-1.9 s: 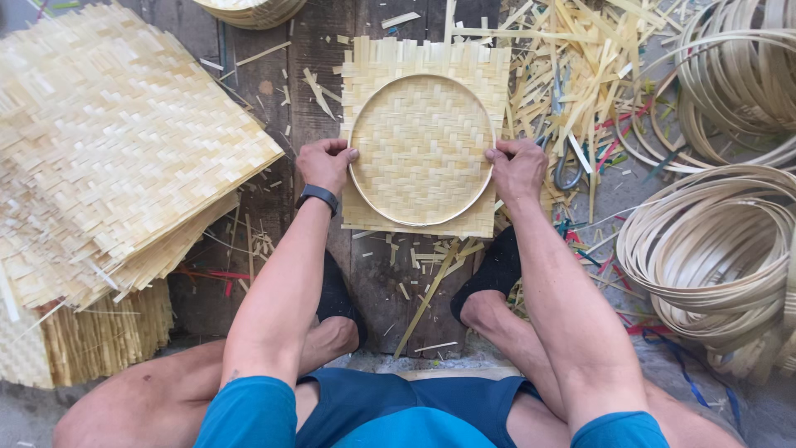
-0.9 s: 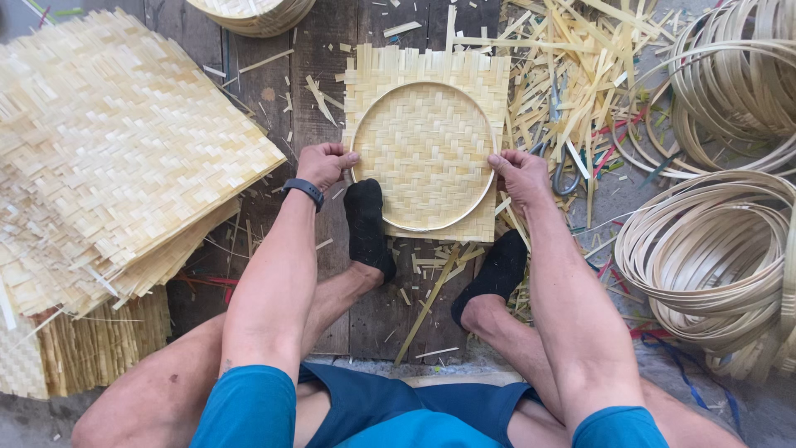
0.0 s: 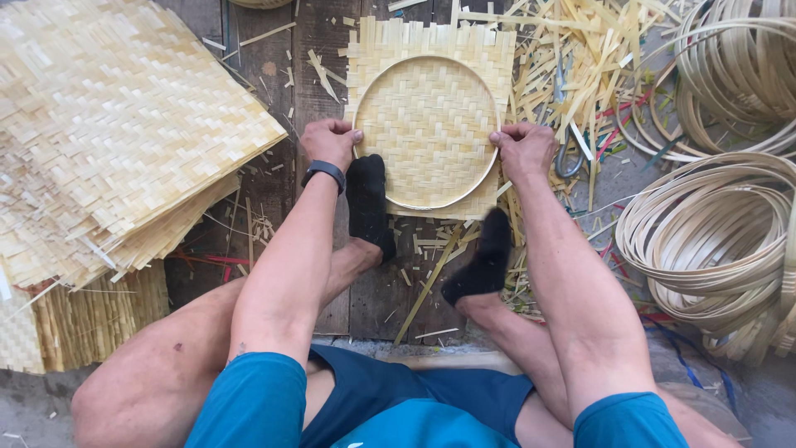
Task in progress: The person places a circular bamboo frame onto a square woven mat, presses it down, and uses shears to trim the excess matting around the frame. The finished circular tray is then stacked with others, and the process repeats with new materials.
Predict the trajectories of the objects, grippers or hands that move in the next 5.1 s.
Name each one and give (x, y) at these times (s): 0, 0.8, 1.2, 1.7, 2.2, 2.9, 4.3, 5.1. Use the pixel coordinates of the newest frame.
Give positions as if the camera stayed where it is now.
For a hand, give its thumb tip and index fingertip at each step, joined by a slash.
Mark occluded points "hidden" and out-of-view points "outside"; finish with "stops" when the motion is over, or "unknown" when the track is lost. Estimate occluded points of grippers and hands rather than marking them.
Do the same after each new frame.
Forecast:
woven bamboo mat (tray base): (428, 124) (440, 126) (438, 127) (436, 127) (438, 125) (428, 142) stops
thin bamboo hoop: (427, 132) (435, 137) (434, 138) (433, 136) (435, 138) (430, 142) (423, 155) (427, 149)
left hand: (358, 133)/(349, 128) (408, 88)/(392, 57) (424, 50)/(424, 53) (423, 49)/(418, 50) (428, 52)/(427, 48) (425, 56)/(418, 72) (354, 101)/(357, 120) (351, 127)/(361, 132)
right hand: (494, 137)/(502, 131) (420, 199)/(397, 152) (407, 220)/(398, 162) (389, 200)/(394, 153) (423, 191)/(403, 144) (453, 52)/(449, 59) (367, 77)/(394, 78) (358, 80)/(374, 76)

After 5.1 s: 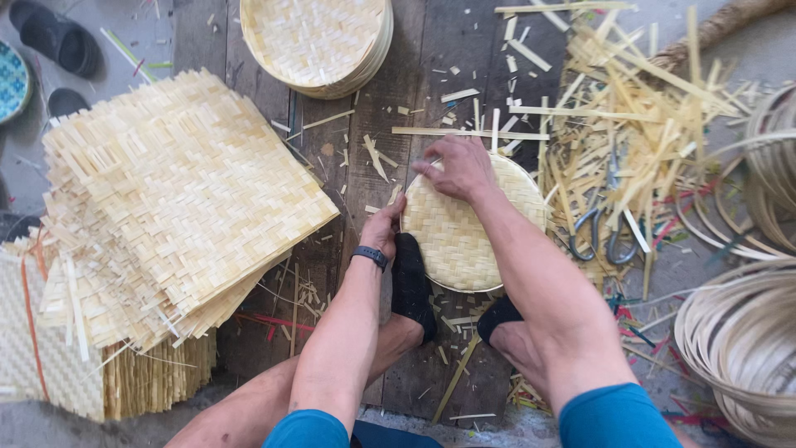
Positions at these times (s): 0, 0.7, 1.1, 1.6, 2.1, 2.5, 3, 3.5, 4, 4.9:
woven bamboo mat (tray base): (473, 223) (473, 223) (482, 233) (484, 221) (483, 231) (495, 227) (504, 227) (510, 231) (509, 222) (512, 213)
thin bamboo hoop: (473, 224) (480, 223) (482, 235) (484, 224) (483, 233) (495, 230) (504, 230) (509, 233) (509, 224) (511, 216)
round wooden mold with block base: hidden hidden hidden (488, 220) (484, 234) (495, 230) (503, 230) (511, 234) (509, 223) (512, 213)
metal shears: (607, 212) (607, 212) (607, 212) (607, 212) (607, 212) (607, 212) (607, 212) (607, 212) (611, 227) (580, 242)
left hand: (401, 198)/(409, 201) (404, 222)/(398, 219) (417, 216)/(419, 213) (391, 195)/(405, 210) (417, 221)/(403, 213) (377, 211)/(357, 198) (410, 217)/(390, 201) (500, 244)/(458, 209) (537, 242)/(492, 187) (544, 240)/(513, 182)
right hand: (413, 165)/(428, 159) (683, 324)/(689, 312) (549, 256)/(555, 241) (611, 227)/(567, 223) (489, 251)/(457, 206) (476, 279)/(486, 199) (478, 277)/(500, 197) (597, 223)/(612, 215) (600, 260)/(605, 253) (573, 254)/(606, 252)

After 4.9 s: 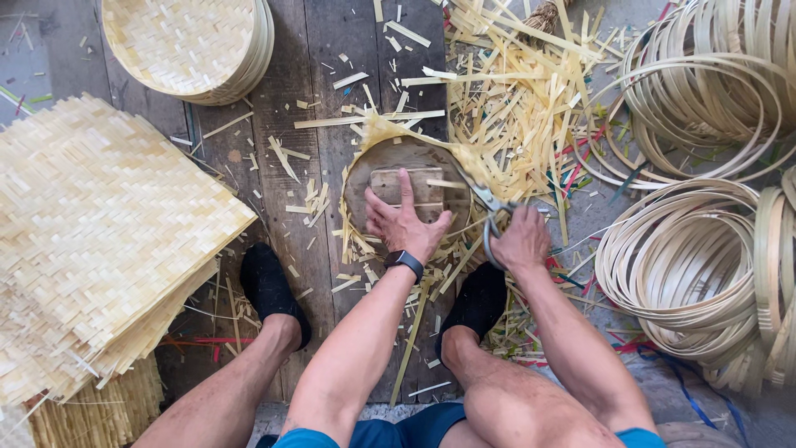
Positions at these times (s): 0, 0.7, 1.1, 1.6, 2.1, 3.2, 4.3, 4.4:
woven bamboo mat (tray base): (409, 195) (413, 199) (411, 206) (410, 215) (405, 221) (402, 228) (394, 232) (392, 232)
thin bamboo hoop: (409, 198) (413, 201) (412, 209) (410, 215) (405, 221) (402, 228) (394, 232) (392, 232)
round wooden mold with block base: (409, 195) (414, 200) (411, 208) (410, 215) (405, 219) (403, 228) (395, 232) (393, 232)
metal shears: (495, 209) (506, 192) (497, 185) (492, 187) (483, 185) (455, 182) stops
left hand: (449, 215)/(402, 166) (445, 235)/(419, 172) (429, 252)/(427, 185) (406, 268)/(435, 205) (439, 240)/(381, 182) (404, 276)/(418, 199) (423, 261)/(389, 193) (423, 260)/(382, 192)
right hand: (488, 222)/(517, 213) (513, 195)/(529, 197) (516, 187)/(525, 184) (503, 193)/(519, 185) (496, 196)/(512, 182) (477, 197)/(490, 175) (481, 192)/(484, 177) (484, 188)/(489, 179)

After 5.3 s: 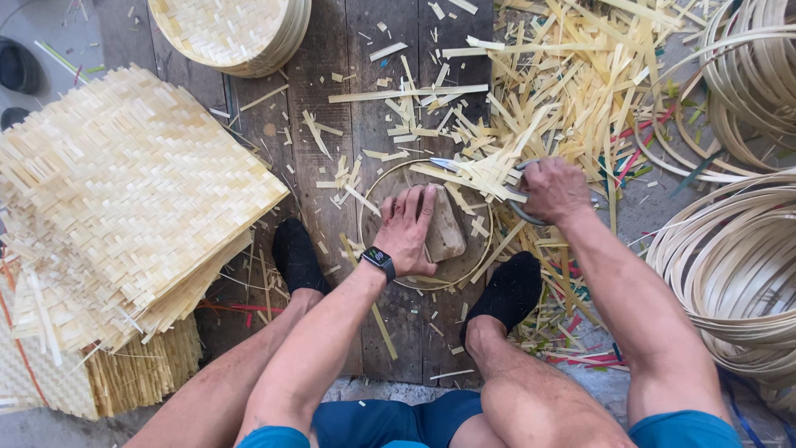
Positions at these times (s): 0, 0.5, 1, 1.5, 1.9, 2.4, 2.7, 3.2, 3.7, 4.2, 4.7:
woven bamboo mat (tray base): (425, 224) (424, 223) (429, 226) (432, 228) (448, 233) (439, 235) (440, 231) (436, 208) (442, 203) (439, 204) (441, 168)
thin bamboo hoop: (425, 224) (424, 223) (429, 226) (432, 228) (448, 233) (439, 235) (440, 231) (436, 208) (442, 203) (439, 204) (444, 171)
round wooden mold with block base: (427, 224) (425, 223) (430, 226) (433, 228) (447, 233) (439, 237) (438, 232) (436, 210) (441, 205) (441, 202) (455, 188)
metal shears: (501, 178) (502, 177) (513, 174) (570, 152) stops
left hand: (432, 270)/(429, 185) (450, 261)/(418, 179) (455, 266)/(425, 184) (427, 170)/(419, 163) (448, 169)/(443, 162) (385, 206)/(379, 202) (385, 198)/(378, 195) (382, 238)/(377, 240) (411, 260)/(408, 260) (420, 255)/(408, 253) (416, 227)/(403, 189)
right hand: (522, 184)/(536, 175) (523, 183)/(533, 175) (532, 183)/(550, 184) (502, 204)/(511, 195) (495, 208)/(503, 206) (495, 234)/(499, 231) (499, 225)/(504, 221) (496, 220)/(499, 220) (490, 238)/(498, 239) (457, 246)/(510, 165) (459, 201)/(459, 182)

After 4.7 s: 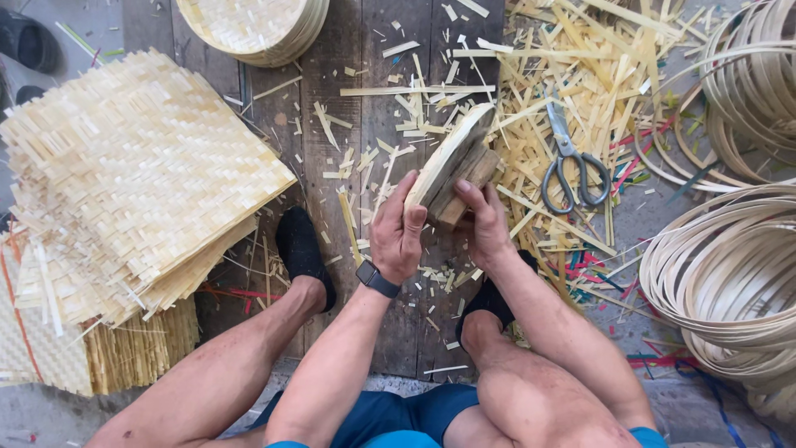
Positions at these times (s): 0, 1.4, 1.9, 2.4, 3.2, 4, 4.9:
woven bamboo mat (tray base): (448, 157) (432, 174) (441, 154) outside outside outside outside
thin bamboo hoop: (450, 159) (432, 174) (441, 154) outside outside outside outside
round wooden mold with block base: (461, 172) hidden (420, 193) stops
left hand: (422, 208)/(410, 175) (393, 128)/(373, 113) (439, 237)/(453, 216) (261, 69)/(277, 54) (259, 55)/(263, 34) (230, 220)/(210, 212) (196, 205)/(190, 206)
right hand: (463, 190)/(462, 175) (486, 249)/(488, 249) (482, 252)/(484, 252) (472, 260)/(477, 259) (471, 255)/(474, 251) (478, 254)/(482, 251) (481, 250)/(485, 247)

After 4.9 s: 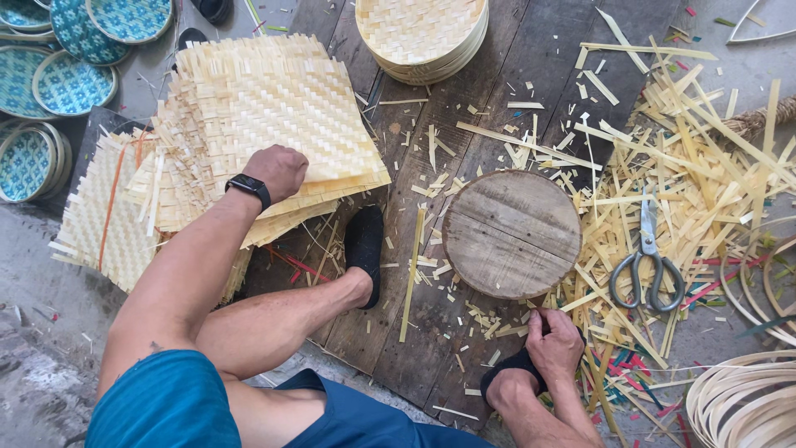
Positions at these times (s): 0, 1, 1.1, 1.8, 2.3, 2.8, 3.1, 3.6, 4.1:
square woven bamboo mat: (284, 115) (430, 36) (516, 134) (517, 231) (522, 226) (535, 228) stops
thin bamboo hoop: hidden hidden hidden hidden hidden outside outside (754, 186) (612, 242)
left hand: (307, 170)/(300, 169) (378, 135)/(393, 119) (463, 232)/(473, 225) (456, 218)/(447, 212) (460, 212)/(453, 206) (463, 194)/(438, 173) (451, 191)/(431, 172) (548, 167)/(562, 172) (506, 179)/(517, 198)
right hand: (535, 313)/(538, 312) (566, 297)/(556, 289) (591, 292)/(574, 282) (571, 274)/(577, 270) (575, 268)/(583, 266) (722, 283)/(734, 279) (711, 267)/(727, 256) (655, 300)/(651, 278) outside/(752, 236)

